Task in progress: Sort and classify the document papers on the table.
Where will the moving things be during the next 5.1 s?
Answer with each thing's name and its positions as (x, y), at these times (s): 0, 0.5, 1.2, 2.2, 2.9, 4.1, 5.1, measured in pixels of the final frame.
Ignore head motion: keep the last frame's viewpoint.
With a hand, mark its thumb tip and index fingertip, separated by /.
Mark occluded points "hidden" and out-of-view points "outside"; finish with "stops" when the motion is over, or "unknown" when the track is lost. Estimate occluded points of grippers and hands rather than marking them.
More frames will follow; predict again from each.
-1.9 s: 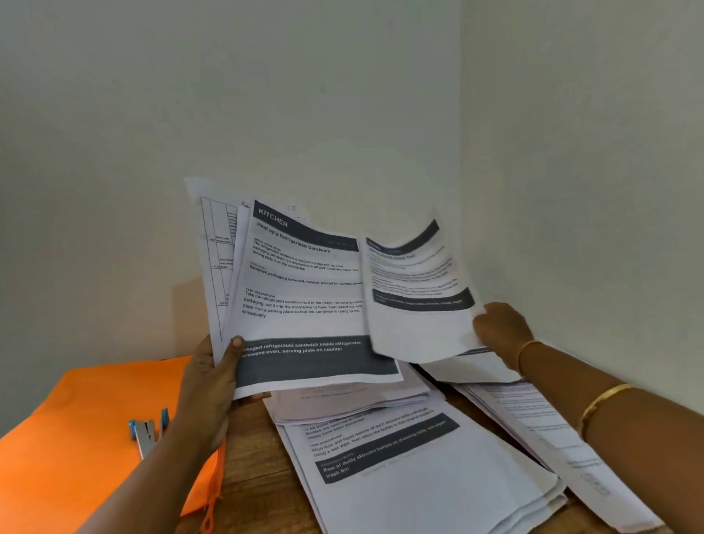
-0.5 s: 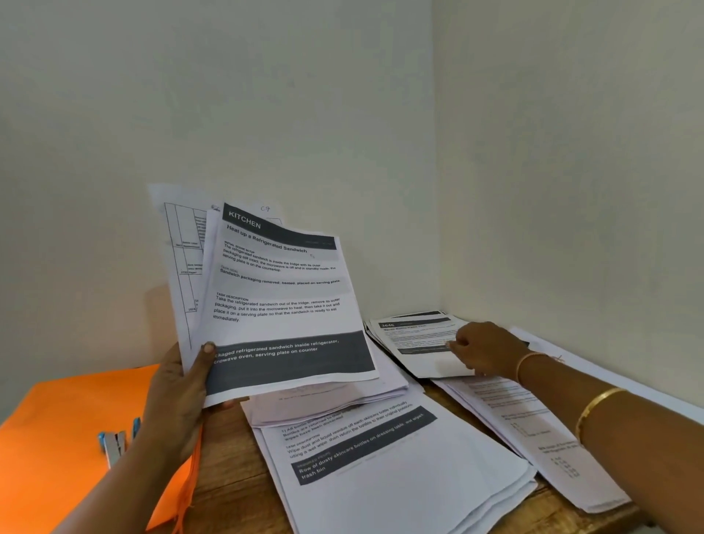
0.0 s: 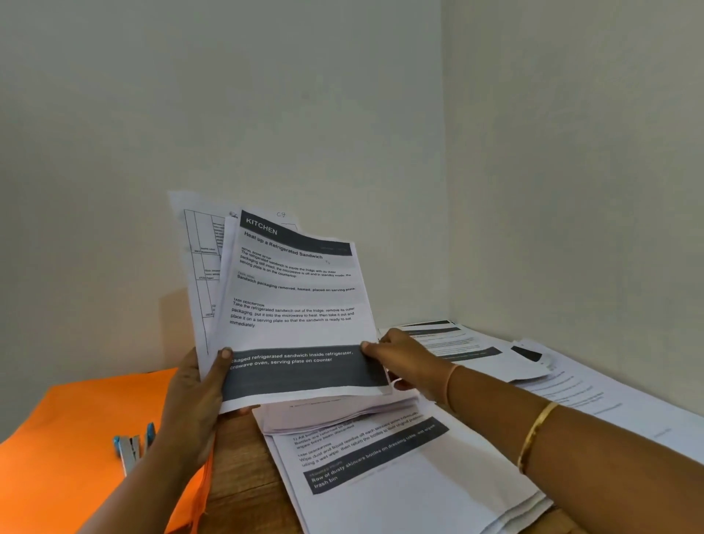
sheet headed KITCHEN: (299, 314) (286, 313) (428, 330) (450, 355) (444, 356) (494, 357) (494, 357)
math question sheet with handwriting: hidden hidden (295, 317) (299, 315) (250, 323) (342, 338) (343, 313)
sheet with a printed table: (202, 270) (199, 274) (202, 264) (198, 268) (142, 284) (249, 276) (243, 241)
left hand: (226, 346)/(230, 335) (225, 343)/(227, 331) (224, 350)/(224, 331) (219, 351)/(217, 332) (188, 355)/(176, 344) (258, 358)/(259, 340) (258, 355)/(269, 340)
right hand: (362, 341)/(372, 349) (373, 331)/(378, 340) (499, 340)/(500, 345) (462, 367)/(479, 381) (453, 366)/(462, 375) (397, 349)/(392, 346) (400, 321)/(401, 319)

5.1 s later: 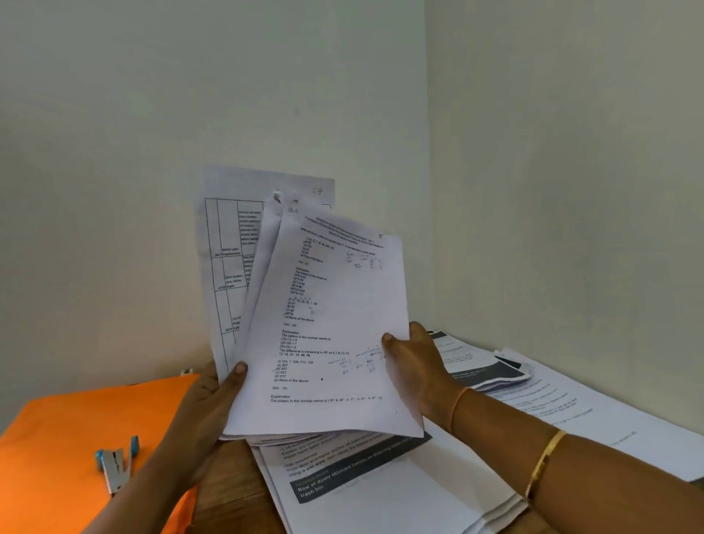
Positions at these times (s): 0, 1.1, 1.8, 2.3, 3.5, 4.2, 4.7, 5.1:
math question sheet with handwriting: (330, 325) (448, 321) (536, 423) (547, 399) stops
math question sheet with corner scribble: hidden (316, 328) (328, 334) (326, 326) (356, 313) (501, 303) (353, 309) (320, 328)
sheet titled Preparing Makeup for Going Out: hidden hidden hidden hidden hidden (510, 394) (334, 400) (291, 430)
math question sheet with handwritten workings: hidden hidden hidden hidden (260, 332) (321, 335) (255, 345) hidden
sheet with a printed table: (233, 253) (219, 321) (228, 345) (226, 340) (188, 342) (191, 350) (187, 352) (183, 356)
left hand: (246, 365)/(257, 351) (245, 368)/(258, 357) (249, 370)/(262, 359) (249, 368)/(263, 356) (239, 363)/(250, 348) (244, 366)/(255, 354) (245, 365)/(255, 356) (269, 374)/(257, 356)
right hand: (385, 332)/(387, 330) (511, 323)/(504, 320) (558, 391)/(551, 353) (391, 325)/(400, 336) (426, 316)/(422, 335) (581, 322)/(582, 338) (428, 316)/(423, 335) (386, 322)/(384, 324)

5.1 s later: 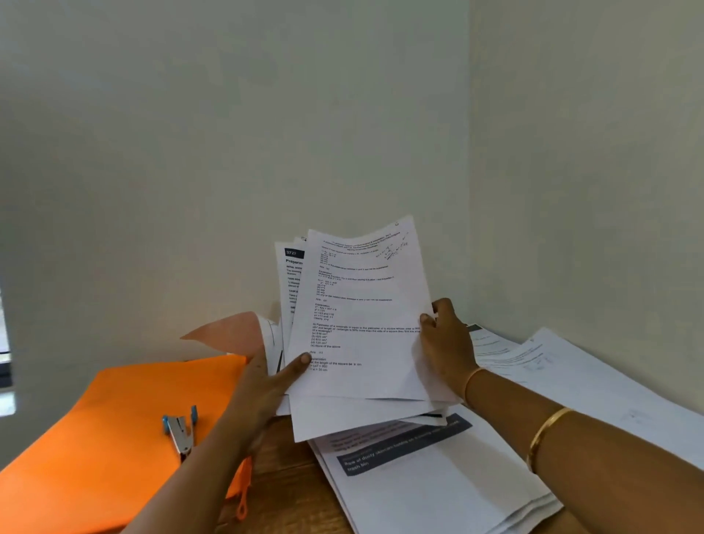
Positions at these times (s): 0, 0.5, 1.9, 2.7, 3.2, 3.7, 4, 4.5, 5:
math question sheet with corner scribble: (365, 314) (378, 306) (597, 422) (593, 398) stops
sheet titled Preparing Makeup for Going Out: (336, 410) (344, 407) (358, 341) (341, 343) (344, 377) (345, 319) (335, 403) (325, 341) (328, 334)
sheet with a printed table: (240, 335) (242, 332) (233, 341) hidden hidden (251, 281) hidden hidden hidden
left hand: (318, 355)/(304, 339) (320, 370)/(306, 340) (308, 372)/(301, 345) (297, 378)/(304, 367) (293, 384)/(298, 365) (293, 344)/(288, 325) (286, 415)/(285, 406) (277, 356)/(268, 336) (286, 370)/(277, 353)
right hand: (427, 312)/(424, 313) (441, 311)/(444, 330) (629, 383)/(621, 367) (392, 350)/(390, 360) (412, 367)/(398, 357) (407, 338)/(402, 331) (392, 384)/(399, 386) (382, 349)/(383, 342) (376, 345)/(380, 358)

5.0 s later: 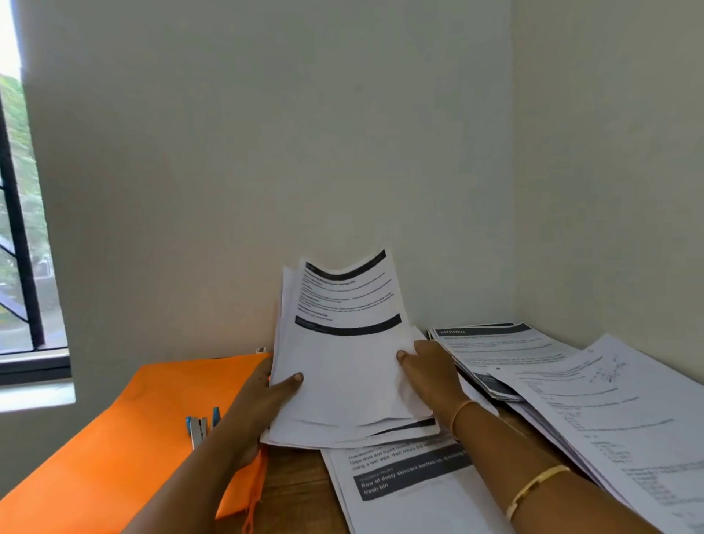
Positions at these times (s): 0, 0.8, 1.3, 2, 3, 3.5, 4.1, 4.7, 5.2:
sheet titled Preparing Makeup for Going Out: (350, 336) (407, 347) (393, 380) (399, 402) (362, 448) stops
math question sheet with handwritten workings: hidden (303, 332) (262, 301) (318, 310) (371, 311) (414, 320) (649, 421) (700, 486) (624, 447)
sheet headed 2644: hidden hidden hidden hidden (284, 308) (320, 316) (369, 314) (372, 315) (362, 309)
left hand: (305, 375)/(297, 356) (256, 368)/(249, 341) (232, 363)/(218, 340) (263, 361)/(253, 338) (276, 354)/(272, 339) (288, 357)/(283, 339) (300, 354)/(292, 336) (303, 353)/(294, 337) (295, 349)/(288, 338)
right hand: (403, 349)/(407, 364) (454, 362)/(447, 359) (441, 369)/(445, 361) (427, 341)/(429, 335) (418, 345)/(419, 366) (480, 341)/(479, 334) outside (600, 364)/(611, 364) (424, 375)/(421, 370)

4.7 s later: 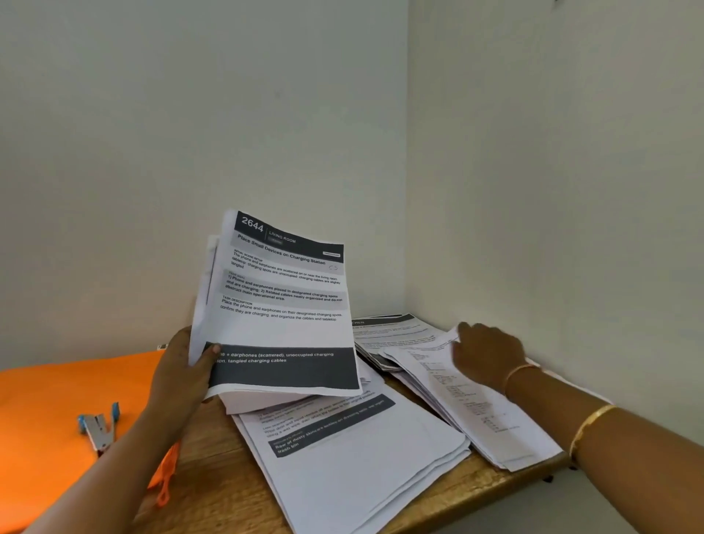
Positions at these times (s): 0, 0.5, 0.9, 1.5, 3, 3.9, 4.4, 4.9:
sheet headed 2644: (284, 306) (275, 300) (276, 293) (350, 255) (275, 393) hidden hidden hidden
plain text sheet: hidden hidden hidden (197, 287) (280, 314) (308, 369) hidden hidden
sheet with a printed table: hidden hidden hidden hidden (192, 297) (246, 319) (283, 337) (290, 355)
left hand: (217, 340)/(207, 327) (209, 337)/(200, 328) (200, 333)/(197, 324) (162, 337)/(153, 330) (167, 337)/(163, 328) (187, 346)/(182, 338) (238, 362)/(214, 328) (240, 376)/(222, 356)
right hand: (451, 337)/(459, 337) (327, 354)/(325, 350) (342, 310)/(340, 323) (383, 289)/(377, 281) (337, 337)/(331, 337) (344, 317)/(352, 325) (325, 348)/(316, 341) (321, 368)/(323, 353)

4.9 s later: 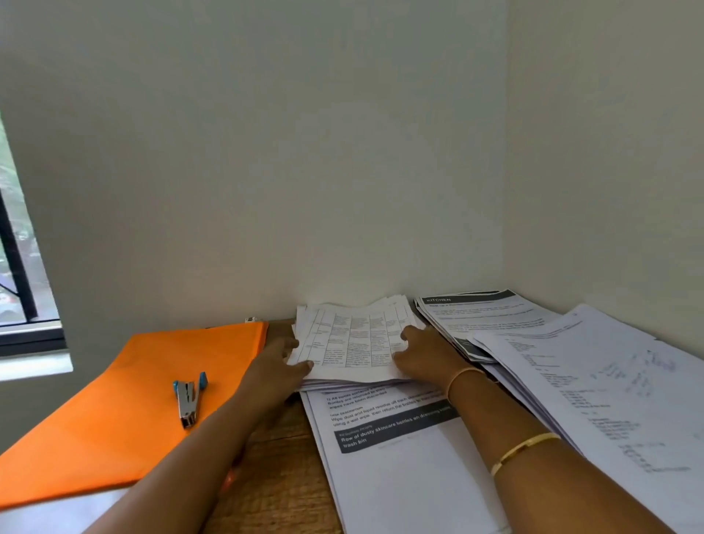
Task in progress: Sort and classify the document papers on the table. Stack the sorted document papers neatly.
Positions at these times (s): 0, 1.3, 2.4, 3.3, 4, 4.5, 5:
sheet with a printed table: (352, 341) (358, 345) (387, 427) (387, 427) (387, 427) (387, 427) hidden
paper stack topped by Wipe Skincare Bottles sheet: (407, 451) (407, 451) (424, 453) (355, 522) (342, 494) (345, 493) (386, 421)
left hand: (310, 355)/(293, 333) (327, 357)/(328, 329) (287, 415)/(282, 382) (277, 462)/(270, 452) (253, 442)/(240, 418) (270, 450)/(254, 446) (271, 378)/(282, 396)
right hand: (396, 352)/(399, 335) (394, 322)/(386, 331) (388, 533)/(385, 515) (410, 492)/(418, 432) (449, 422)/(441, 413) (434, 436)/(424, 422) (471, 388)/(474, 402)

